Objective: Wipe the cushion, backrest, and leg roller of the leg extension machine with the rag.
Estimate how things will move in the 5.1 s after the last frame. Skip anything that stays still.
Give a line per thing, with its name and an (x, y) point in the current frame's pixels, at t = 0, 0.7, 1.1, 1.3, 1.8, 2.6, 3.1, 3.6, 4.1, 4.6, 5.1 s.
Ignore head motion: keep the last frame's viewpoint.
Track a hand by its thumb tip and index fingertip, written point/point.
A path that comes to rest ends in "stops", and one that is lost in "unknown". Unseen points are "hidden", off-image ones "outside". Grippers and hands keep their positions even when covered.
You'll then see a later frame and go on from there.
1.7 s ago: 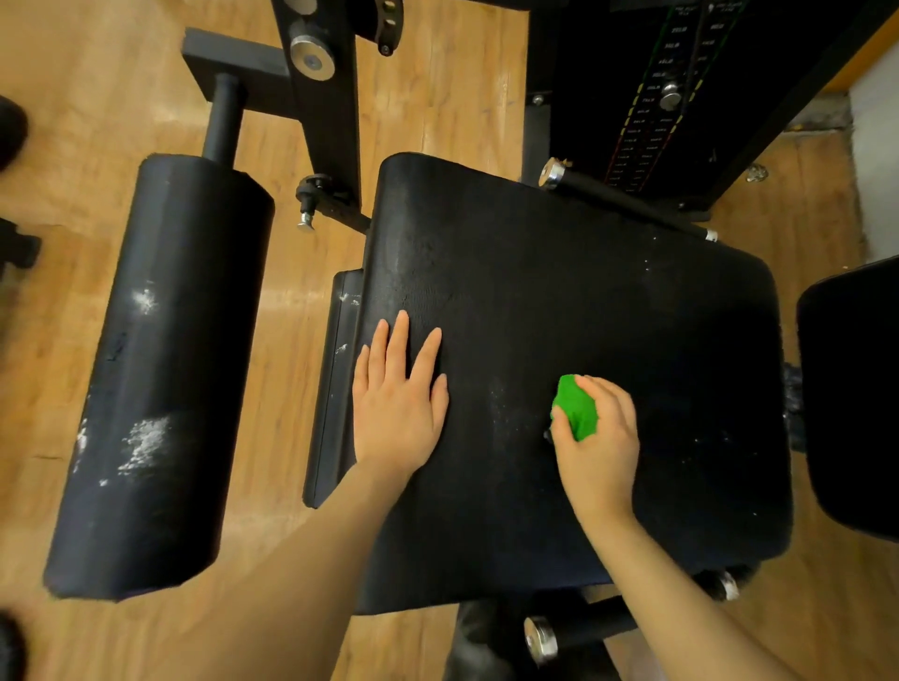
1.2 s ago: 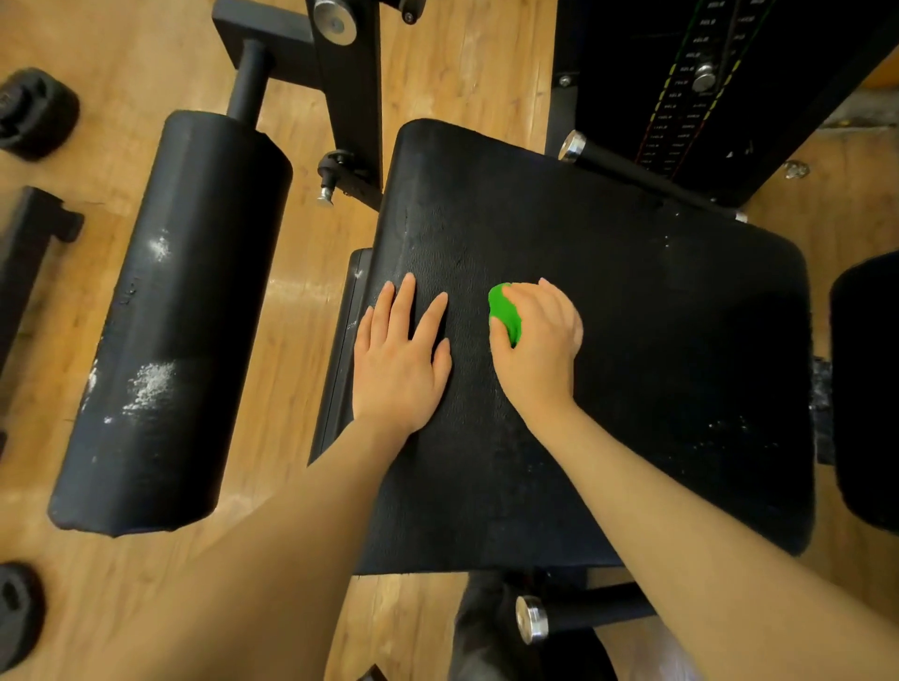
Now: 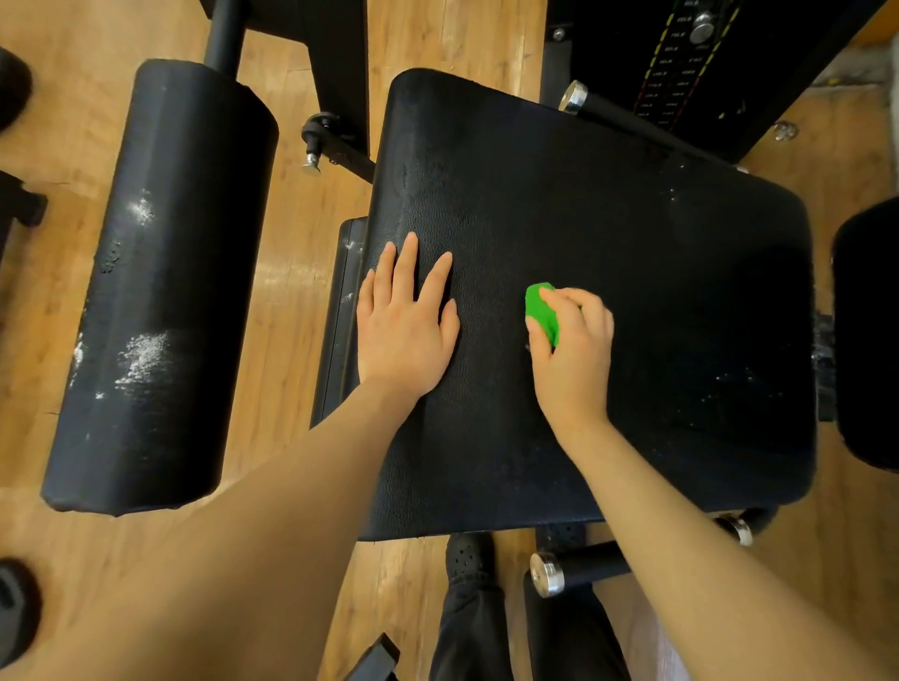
green rag: (542, 312) (578, 306) (578, 398) (593, 360) (614, 388) (509, 438) (561, 410) (514, 509) (603, 399) (580, 483) (614, 431)
left hand: (447, 298)/(439, 256) (445, 298)/(437, 255) (446, 296)/(438, 254) (445, 298)/(436, 255) (445, 299)/(437, 256) (435, 397)/(437, 351) stops
right hand: (533, 322)/(543, 293) (571, 309)/(583, 284) (569, 407)/(583, 377) (586, 364)/(597, 336) (606, 392)/(620, 366) (501, 448)/(514, 415) (553, 412)/(567, 386) (502, 515)/(520, 485) (597, 403)/(611, 380) (570, 488)/(584, 460) (606, 439)/(617, 412)

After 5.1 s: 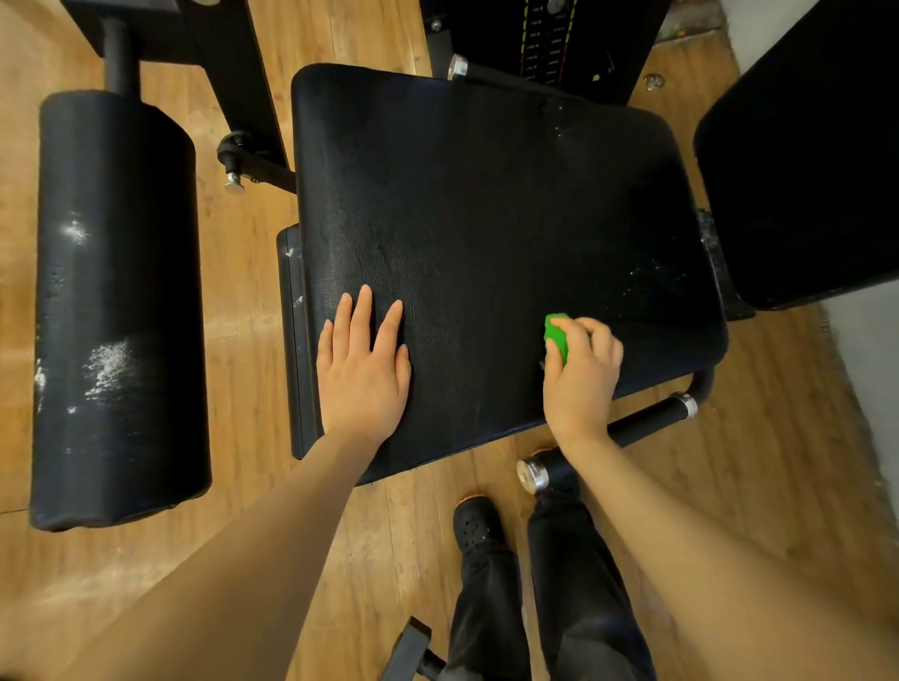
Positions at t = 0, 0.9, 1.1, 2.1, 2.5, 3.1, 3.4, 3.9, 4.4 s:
green rag: (556, 336) (582, 369) (582, 378) (566, 103) (545, 110) (555, 140) (566, 105) (574, 170) (592, 127)
left hand: (398, 342)/(389, 303) (398, 345)/(389, 306) (400, 340)/(391, 304) (502, 117)/(498, 89) (500, 125)/(495, 96) stops
right hand: (551, 344)/(556, 320) (577, 379)/(585, 350) (579, 386)/(582, 359) (566, 102)/(568, 80) (536, 109)/(543, 92) (551, 144)/(555, 121) (561, 104)/(568, 83) (569, 177)/(573, 155) (589, 128)/(595, 109)

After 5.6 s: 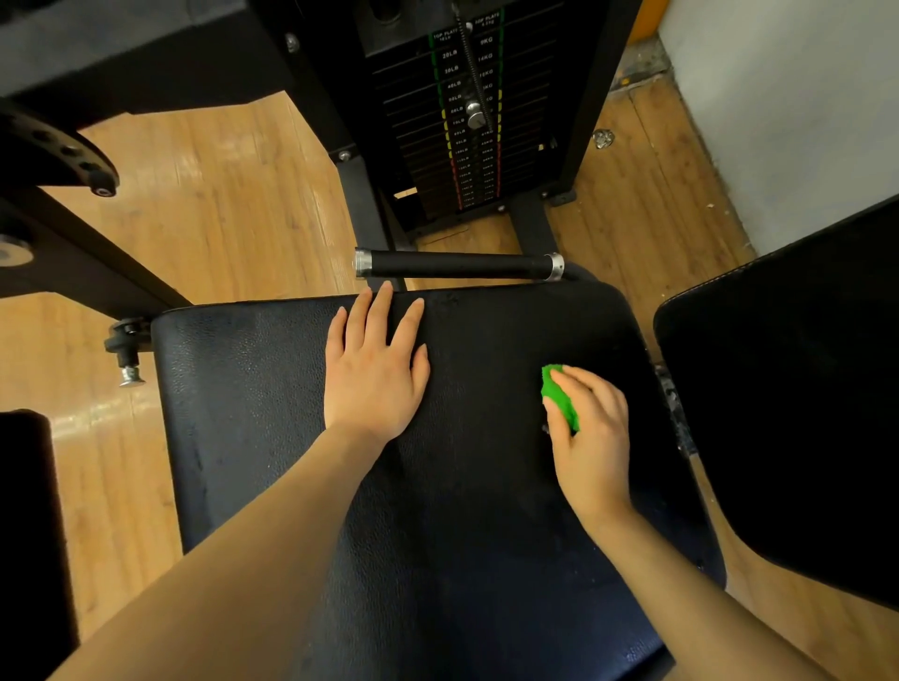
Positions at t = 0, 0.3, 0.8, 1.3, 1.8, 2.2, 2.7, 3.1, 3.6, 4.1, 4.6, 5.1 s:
green rag: (559, 395) (560, 298) (578, 371) (582, 303) (600, 357) (590, 292) (606, 368) (555, 374) (517, 430) (542, 399) (553, 482) (562, 405)
left hand: (418, 342)/(409, 300) (419, 343)/(410, 301) (418, 343)/(409, 301) (419, 343)/(408, 301) (419, 342)/(408, 300) (419, 342)/(408, 300) (418, 343)/(409, 302) (421, 447)/(409, 401) (422, 460)/(409, 409) stops
right hand: (548, 400)/(552, 369) (554, 301)/(560, 274) (570, 379)/(574, 351) (582, 305)/(583, 279) (596, 366)/(598, 335) (596, 305)/(593, 276) (605, 380)/(604, 354) (558, 391)/(550, 355) (518, 445)/(512, 412) (543, 412)/(542, 379) (544, 488)/(544, 461) (555, 405)/(556, 380)

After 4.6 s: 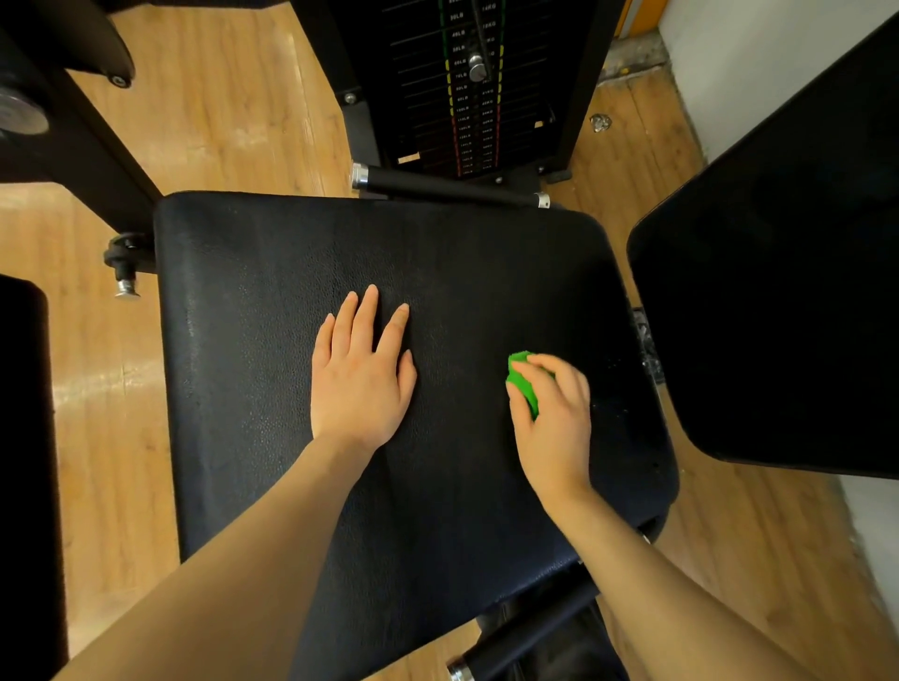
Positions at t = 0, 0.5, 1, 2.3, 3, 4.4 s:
green rag: (523, 381) (536, 314) (559, 384) (601, 343) (530, 364) (560, 451)
left hand: (401, 347)/(394, 304) (401, 347)/(394, 304) (403, 348)/(395, 305) (403, 348)/(394, 305) (432, 432)/(423, 387) (433, 438)/(424, 389)
right hand: (514, 385)/(515, 361) (530, 312)/(532, 292) (550, 388)/(550, 361) (599, 356)/(597, 329) (530, 378)/(526, 347) (558, 458)/(553, 429)

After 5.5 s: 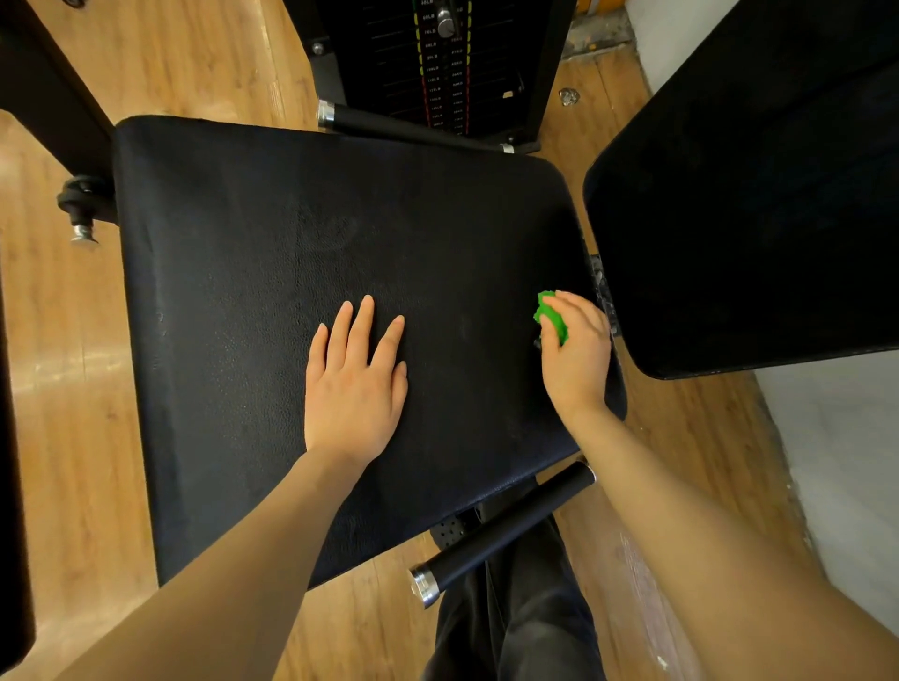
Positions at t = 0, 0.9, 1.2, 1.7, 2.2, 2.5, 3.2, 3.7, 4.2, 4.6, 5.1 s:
green rag: (551, 317) (572, 333) (587, 388) (588, 375) (502, 420) (603, 401) (484, 445) (523, 320) (514, 350) (513, 357) (620, 464)
left hand: (398, 360)/(389, 316) (397, 358)/(390, 316) (396, 361)/(389, 316) (396, 360)/(390, 315) (396, 359)/(389, 315) (397, 360)/(390, 315) (399, 358)/(392, 316) (432, 289)/(430, 247) (436, 306)/(455, 271) (416, 333)/(436, 305) (542, 362)/(568, 336)
right hand: (548, 321)/(546, 297) (570, 337)/(570, 315) (581, 396)/(583, 370) (584, 378)/(586, 355) (496, 427)/(494, 400) (597, 407)/(604, 382) (477, 451)/(480, 420) (518, 321)/(522, 299) (507, 354)/(521, 333) (510, 355)/(527, 337) (625, 460)/(635, 453)

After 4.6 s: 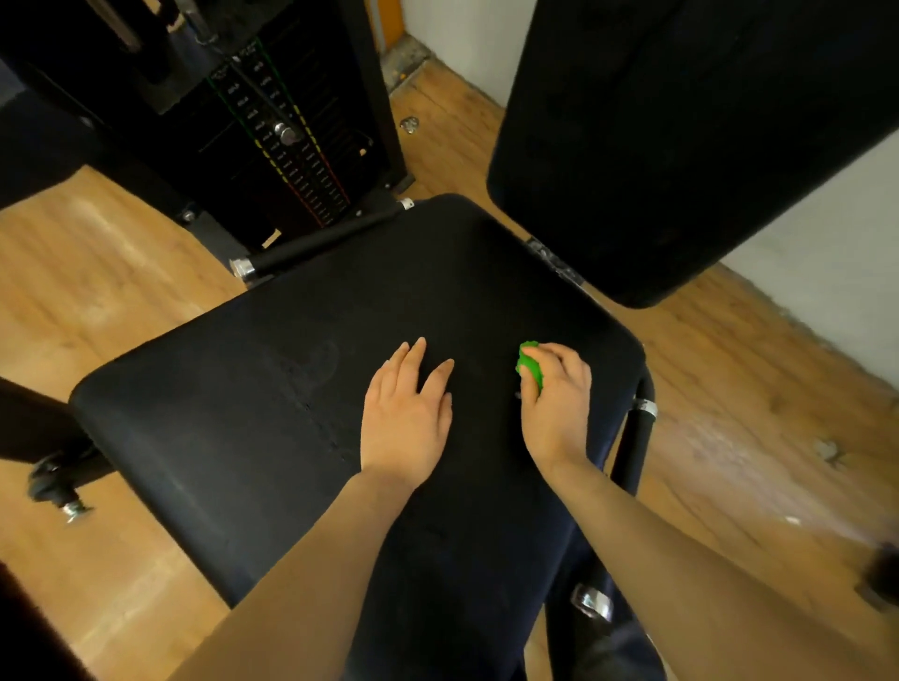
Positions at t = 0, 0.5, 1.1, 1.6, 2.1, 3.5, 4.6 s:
green rag: (530, 365) (667, 392) (645, 367) (629, 409) (620, 426) (616, 442) (590, 496)
left hand: (440, 399)/(440, 365) (556, 354)/(561, 320) (573, 367)/(572, 333) (570, 369)/(571, 334) (569, 370)/(571, 334) (545, 420)/(551, 380) (544, 421)/(551, 380)
right hand: (527, 365)/(529, 342) (669, 386)/(671, 375) (646, 363)/(657, 350) (625, 403)/(652, 378) (610, 426)/(630, 400) (596, 437)/(619, 411) (583, 503)/(613, 475)

